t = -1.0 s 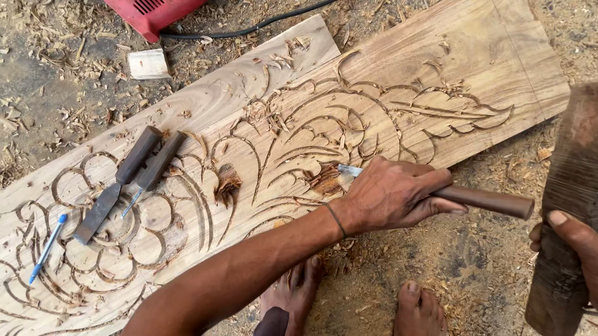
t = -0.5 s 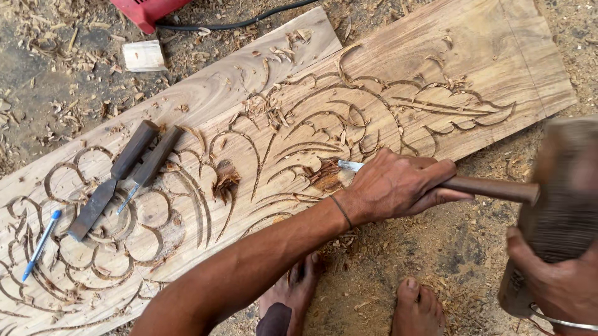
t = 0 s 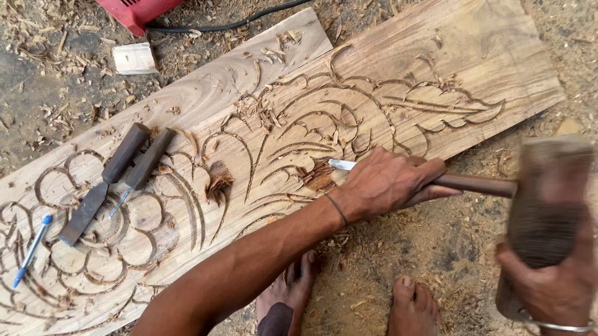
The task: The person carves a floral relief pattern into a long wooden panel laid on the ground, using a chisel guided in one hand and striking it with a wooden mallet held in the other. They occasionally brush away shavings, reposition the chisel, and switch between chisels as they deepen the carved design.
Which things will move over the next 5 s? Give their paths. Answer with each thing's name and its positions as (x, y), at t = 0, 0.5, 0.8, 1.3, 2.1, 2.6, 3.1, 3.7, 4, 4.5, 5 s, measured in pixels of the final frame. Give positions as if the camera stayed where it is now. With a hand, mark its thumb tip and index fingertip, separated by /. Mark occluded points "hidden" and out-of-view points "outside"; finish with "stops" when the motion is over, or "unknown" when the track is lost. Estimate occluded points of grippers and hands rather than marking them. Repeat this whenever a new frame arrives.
long chisel with round brown handle: (434, 178) (428, 156) (423, 145) (419, 143) (282, 51) (390, 85) (420, 129) (410, 127) (413, 110) (410, 107) (388, 112)
dark wooden block mallet: (544, 227) (544, 206) (563, 186) (556, 178) (506, 200) (517, 198) (552, 149) (557, 194) (562, 160) (539, 101) (551, 131)
left hand: (450, 199)/(425, 180) (449, 174)/(421, 161) (444, 157)/(420, 148) (437, 152)/(419, 144) (295, 80)/(310, 71) (400, 117)/(398, 103) (430, 150)/(433, 125) (416, 150)/(417, 126) (424, 136)/(423, 106) (417, 131)/(409, 112) (395, 128)/(395, 109)
right hand: (499, 245)/(554, 213) (501, 225)/(547, 197) (501, 216)/(544, 191) (499, 207)/(537, 187) (474, 224)/(525, 159) (483, 218)/(532, 164) (509, 187)/(533, 151) (512, 189)/(528, 162) (517, 188)/(531, 164) (514, 145)/(523, 123) (515, 156)/(518, 149)

